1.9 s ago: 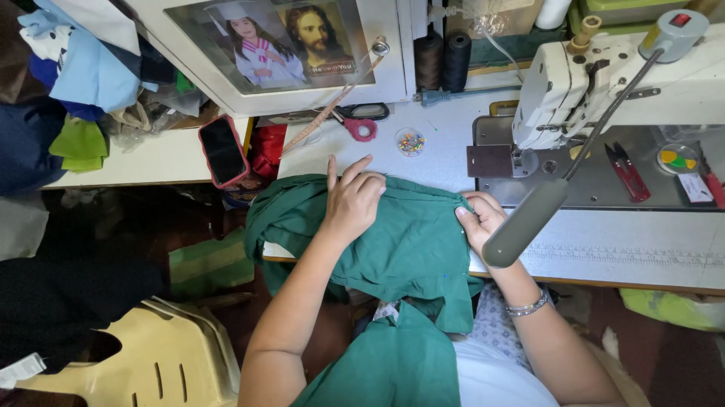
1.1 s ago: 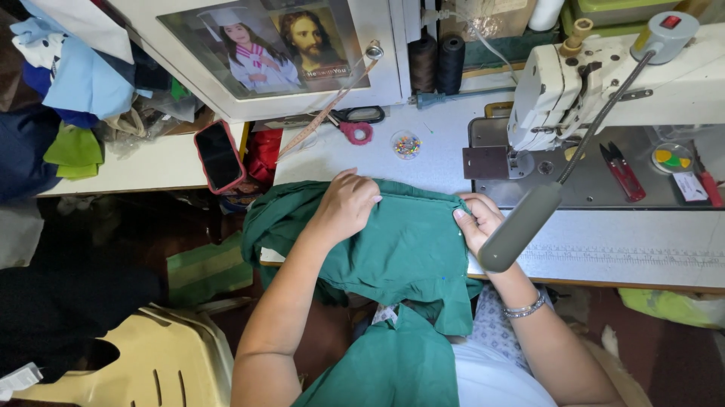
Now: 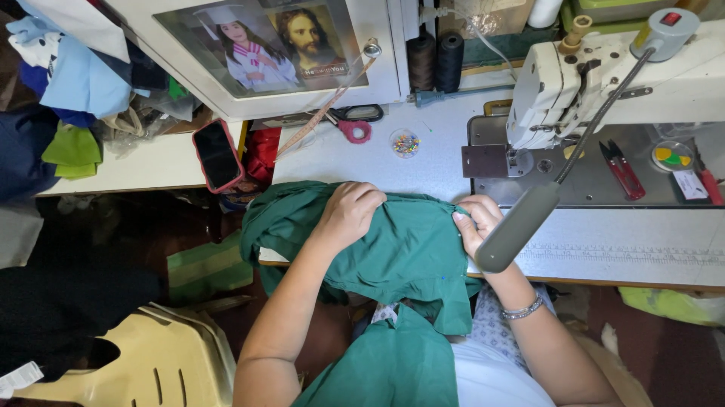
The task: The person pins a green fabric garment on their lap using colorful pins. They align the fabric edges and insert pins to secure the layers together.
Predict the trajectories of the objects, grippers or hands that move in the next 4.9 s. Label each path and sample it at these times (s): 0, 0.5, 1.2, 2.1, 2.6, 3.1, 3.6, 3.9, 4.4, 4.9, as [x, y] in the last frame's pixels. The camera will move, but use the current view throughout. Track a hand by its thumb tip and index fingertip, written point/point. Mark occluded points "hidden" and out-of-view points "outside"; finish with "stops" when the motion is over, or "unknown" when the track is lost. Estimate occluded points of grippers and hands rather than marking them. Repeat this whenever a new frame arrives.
green fabric garment: [382, 252] [381, 255] [378, 259] [380, 268] [379, 255] [380, 237] [375, 232] [372, 233] [374, 236] [374, 242]
left hand: [378, 194]/[380, 206] [368, 201]/[385, 202] [382, 208]/[384, 211] [358, 217]/[370, 221] [377, 189]/[386, 196] [384, 169]/[390, 176] [386, 167]/[388, 173] [385, 168]/[387, 165] [395, 173]/[397, 165] [400, 182]/[397, 190]
right hand: [457, 209]/[453, 212] [460, 213]/[455, 213] [456, 234]/[448, 231] [456, 228]/[454, 230] [457, 201]/[463, 201] [443, 189]/[440, 174] [415, 233]/[419, 195] [396, 223]/[393, 189] [392, 228]/[390, 196] [394, 229]/[400, 196]

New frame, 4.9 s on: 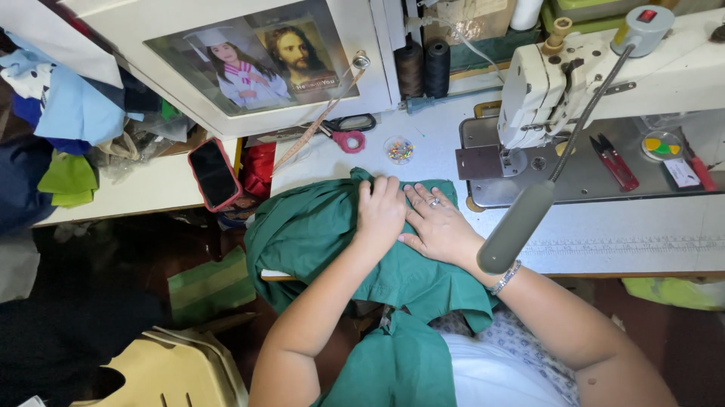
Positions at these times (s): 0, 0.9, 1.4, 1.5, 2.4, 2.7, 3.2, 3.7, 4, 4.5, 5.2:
left hand: [400, 192]/[397, 200] [386, 189]/[388, 183] [386, 191]/[389, 191] [385, 192]/[389, 191] [380, 187]/[382, 189] [381, 186]/[384, 191] [377, 185]/[386, 190] [378, 185]/[384, 192] [377, 187]/[382, 194] [379, 188]/[385, 194] [382, 191]/[380, 194]
right hand: [398, 239]/[401, 205] [430, 144]/[431, 138] [436, 134]/[439, 138] [444, 128]/[446, 133] [405, 192]/[407, 197] [403, 188]/[407, 195] [397, 196]/[408, 199] [403, 202]/[413, 200] [399, 200]/[410, 200] [395, 200]/[402, 203] [399, 206]/[404, 205]

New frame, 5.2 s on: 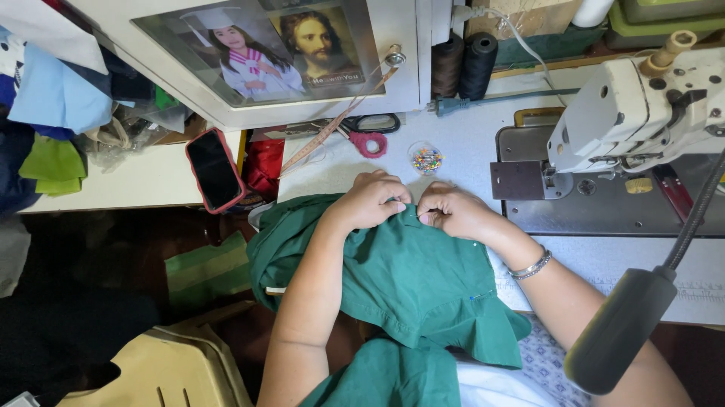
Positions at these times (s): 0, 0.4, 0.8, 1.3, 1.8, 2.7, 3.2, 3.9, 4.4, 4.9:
green fabric garment: [391, 267] [390, 269] [392, 271] [392, 274] [386, 264] [397, 279] [400, 287] [394, 267] [391, 259] [391, 267]
left hand: [404, 206]/[401, 209] [404, 205]/[407, 207] [403, 207]/[408, 204] [378, 195]/[380, 178] [339, 214]/[333, 206] [432, 243]/[406, 217] [435, 248]/[402, 203] [426, 232]/[397, 196] [421, 229]/[396, 195] [415, 232]/[393, 200]
right hand: [420, 221]/[425, 220] [412, 221]/[420, 221] [408, 220]/[418, 218] [432, 221]/[426, 210] [446, 227]/[436, 217] [452, 234]/[441, 213] [465, 212]/[449, 205] [448, 209]/[445, 204] [446, 208]/[444, 205] [451, 214]/[451, 209]

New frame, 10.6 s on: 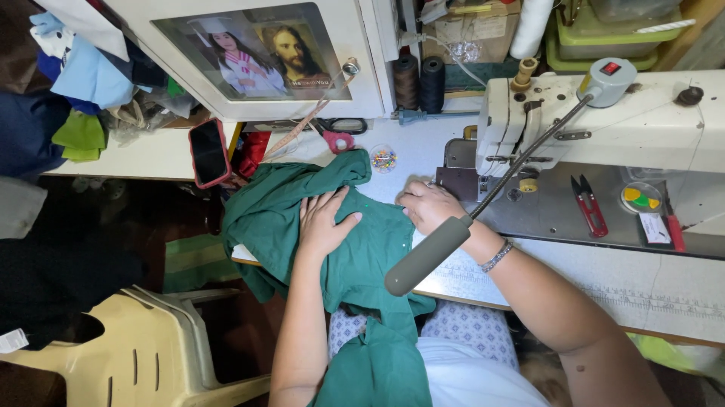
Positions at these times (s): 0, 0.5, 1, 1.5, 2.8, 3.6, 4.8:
left hand: [359, 214]/[348, 188] [360, 214]/[347, 188] [359, 214]/[347, 188] [360, 214]/[348, 188] [360, 214]/[348, 188] [356, 210]/[347, 188] [342, 202]/[344, 190]

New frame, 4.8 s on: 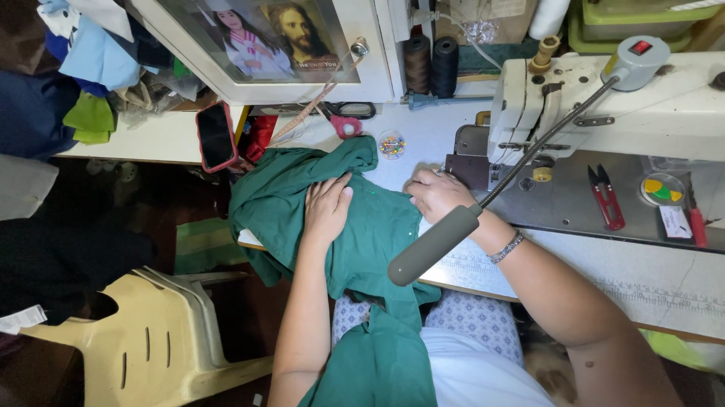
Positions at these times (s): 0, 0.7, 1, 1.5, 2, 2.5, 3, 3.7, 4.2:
left hand: [348, 188]/[351, 175] [355, 192]/[350, 176] [360, 193]/[351, 176] [361, 193]/[350, 174] [360, 194]/[350, 176] [359, 195]/[348, 176] [365, 201]/[348, 176] [369, 211]/[354, 182] [373, 224]/[361, 187]
right hand: [410, 199]/[410, 193] [410, 199]/[410, 193] [410, 198]/[410, 193] [403, 199]/[405, 195] [402, 199]/[403, 194] [406, 200]/[405, 193] [407, 207]/[413, 199] [414, 209]/[411, 208] [393, 217]/[387, 208]

